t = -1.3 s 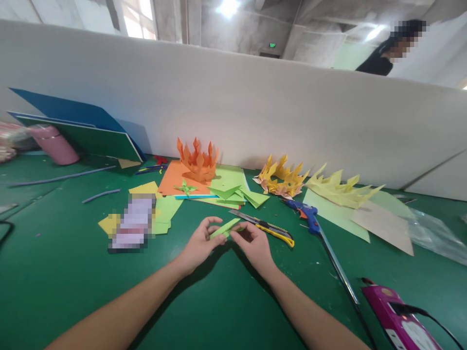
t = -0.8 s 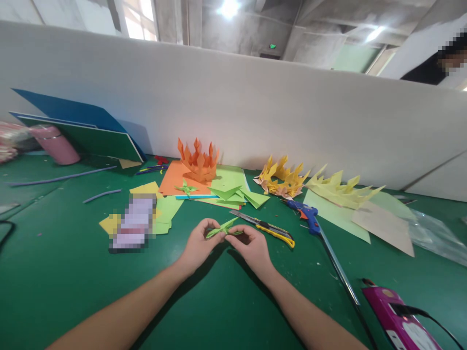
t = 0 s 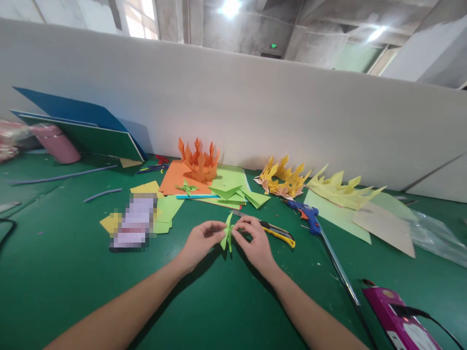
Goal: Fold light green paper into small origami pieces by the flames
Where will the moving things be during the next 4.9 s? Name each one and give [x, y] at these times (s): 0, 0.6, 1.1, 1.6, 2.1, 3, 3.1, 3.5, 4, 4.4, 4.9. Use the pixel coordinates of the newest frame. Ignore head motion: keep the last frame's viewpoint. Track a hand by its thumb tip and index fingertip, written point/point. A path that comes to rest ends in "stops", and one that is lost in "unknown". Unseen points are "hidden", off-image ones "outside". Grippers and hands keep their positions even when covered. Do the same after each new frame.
small light green origami piece: [228, 234] [224, 243] stops
left hand: [229, 234]/[226, 228] [221, 239]/[226, 242] [218, 238]/[221, 245] [218, 237]/[221, 247] [225, 242]/[223, 247] [222, 240]/[222, 245] stops
right hand: [234, 231]/[233, 234] [230, 236]/[229, 241] [229, 239]/[228, 243] [232, 245]/[228, 244] [232, 242]/[230, 246] stops

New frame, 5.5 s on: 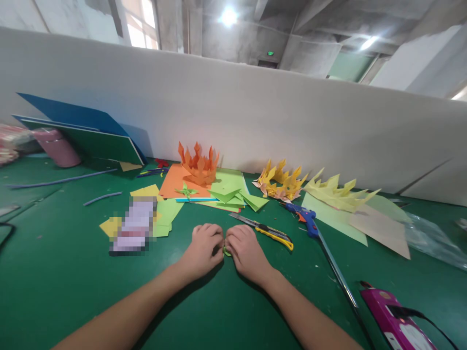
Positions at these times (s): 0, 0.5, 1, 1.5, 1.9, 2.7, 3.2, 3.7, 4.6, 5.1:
small light green origami piece: [226, 251] [226, 245] [212, 218] [189, 190] stops
light green paper square: [255, 202] [255, 202] [255, 202] [255, 202] [255, 202] [255, 202] [256, 208] [273, 197] [215, 237] [219, 240]
pile of folded light green papers: [229, 198] [229, 198] [229, 198] [229, 198] [229, 198] [235, 204] [237, 209] [237, 219] stops
yellow utility knife: [268, 231] [268, 231] [268, 231] [268, 231] [268, 231] [268, 231] [268, 231] [268, 231] [264, 230] [281, 216]
left hand: [219, 247]/[221, 252] [220, 241]/[222, 244] [205, 221]/[206, 225] [184, 188]/[184, 190] [220, 195]/[220, 184] [237, 215]/[241, 197] [230, 210]/[240, 201] [243, 224]/[243, 209] [208, 215]/[214, 219] [223, 227]/[216, 223]
right hand: [229, 244]/[225, 250] [230, 238]/[227, 244] [239, 230]/[233, 226] [235, 232]/[229, 232] [233, 233]/[226, 234] [237, 232]/[229, 232] [271, 216]/[256, 199] [288, 199]/[276, 192] [265, 233]/[260, 223] [282, 222]/[281, 216]

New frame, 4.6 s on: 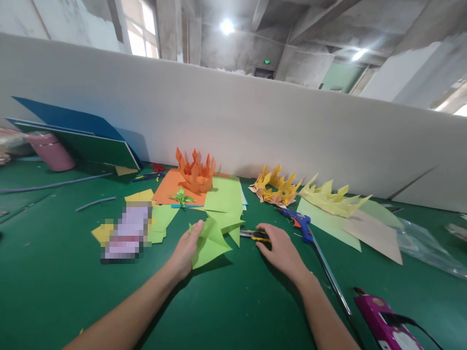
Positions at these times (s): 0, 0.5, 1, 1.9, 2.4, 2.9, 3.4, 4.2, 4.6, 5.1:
light green paper square: [210, 244] [214, 248] [215, 245] [216, 245] [221, 252] [227, 247] [228, 244] [228, 250] stops
pile of folded light green papers: [231, 226] [231, 226] [230, 219] [238, 220] stops
yellow utility knife: [259, 236] [276, 222] [284, 226] stops
left hand: [203, 221]/[209, 225] [218, 234]/[211, 229] [219, 235]/[210, 228] [219, 236]/[213, 230] [224, 252]/[217, 238] [223, 241]/[221, 249] [226, 247]/[223, 249] [228, 251]/[223, 250] [224, 253]/[223, 249] [222, 255]/[229, 250]
right hand: [260, 239]/[255, 230] [277, 228]/[276, 222] [229, 247]/[220, 239] [238, 254]/[220, 244] [227, 260]/[220, 260] [232, 248]/[231, 250] [228, 252]/[226, 240] [228, 248]/[224, 245] [230, 246]/[226, 244] [231, 243]/[233, 247]

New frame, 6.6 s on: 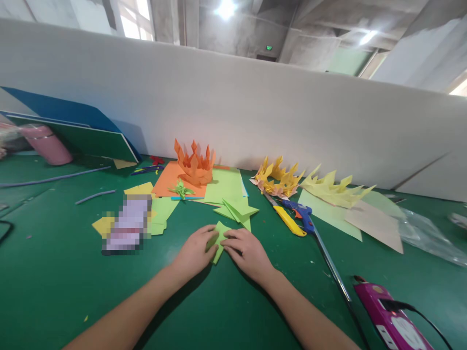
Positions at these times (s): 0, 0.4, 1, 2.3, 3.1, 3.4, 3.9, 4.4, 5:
left hand: [213, 244]/[220, 236] [214, 244]/[217, 242] [214, 243]/[218, 246] [214, 241]/[218, 245] [219, 240]/[226, 231] [218, 235]/[222, 229] [213, 231]/[217, 227] [216, 245]/[220, 240] [215, 249]/[216, 253]
right hand: [225, 245]/[218, 246] [225, 246]/[216, 246] [224, 247]/[215, 246] [232, 246]/[227, 246] [235, 238]/[231, 216] [237, 235]/[233, 216] [238, 236]/[230, 218] [236, 244]/[231, 249] [229, 254]/[228, 256]

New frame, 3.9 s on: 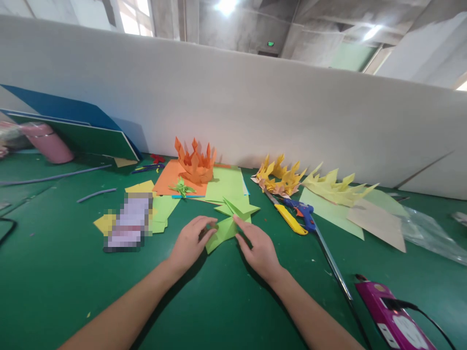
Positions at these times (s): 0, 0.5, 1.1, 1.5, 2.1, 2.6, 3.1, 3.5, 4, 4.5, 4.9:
left hand: [214, 229]/[217, 225] [217, 243]/[221, 238] [216, 247]/[217, 251] [215, 253]/[219, 252] [211, 242]/[211, 245] [210, 242]/[211, 240] [210, 242]/[211, 247] [209, 243]/[210, 247] [207, 243]/[209, 248] [208, 245]/[206, 250] [208, 242]/[206, 251]
right hand: [239, 234]/[231, 216] [237, 242]/[232, 247] [230, 252]/[229, 254] [232, 252]/[231, 254] [231, 240]/[231, 246] [231, 241]/[229, 245] [232, 240]/[237, 237] [232, 239]/[239, 236] [232, 238]/[237, 239] stops

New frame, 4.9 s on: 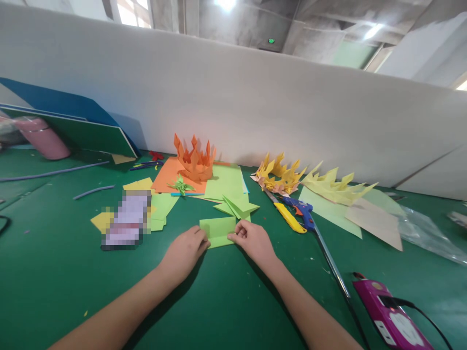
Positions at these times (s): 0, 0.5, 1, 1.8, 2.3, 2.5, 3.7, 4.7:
left hand: [207, 240]/[205, 249] [210, 247]/[221, 249] [208, 252]/[221, 249] [188, 243]/[199, 255] [215, 251]/[216, 249] [215, 247]/[212, 251] [213, 242]/[216, 218] [218, 243]/[213, 242]
right hand: [230, 236]/[236, 237] [231, 235]/[236, 239] [227, 251]/[222, 246] [238, 244]/[235, 249] [235, 243]/[234, 248] [234, 240]/[234, 246] [231, 245]/[225, 219] [228, 243]/[227, 216]

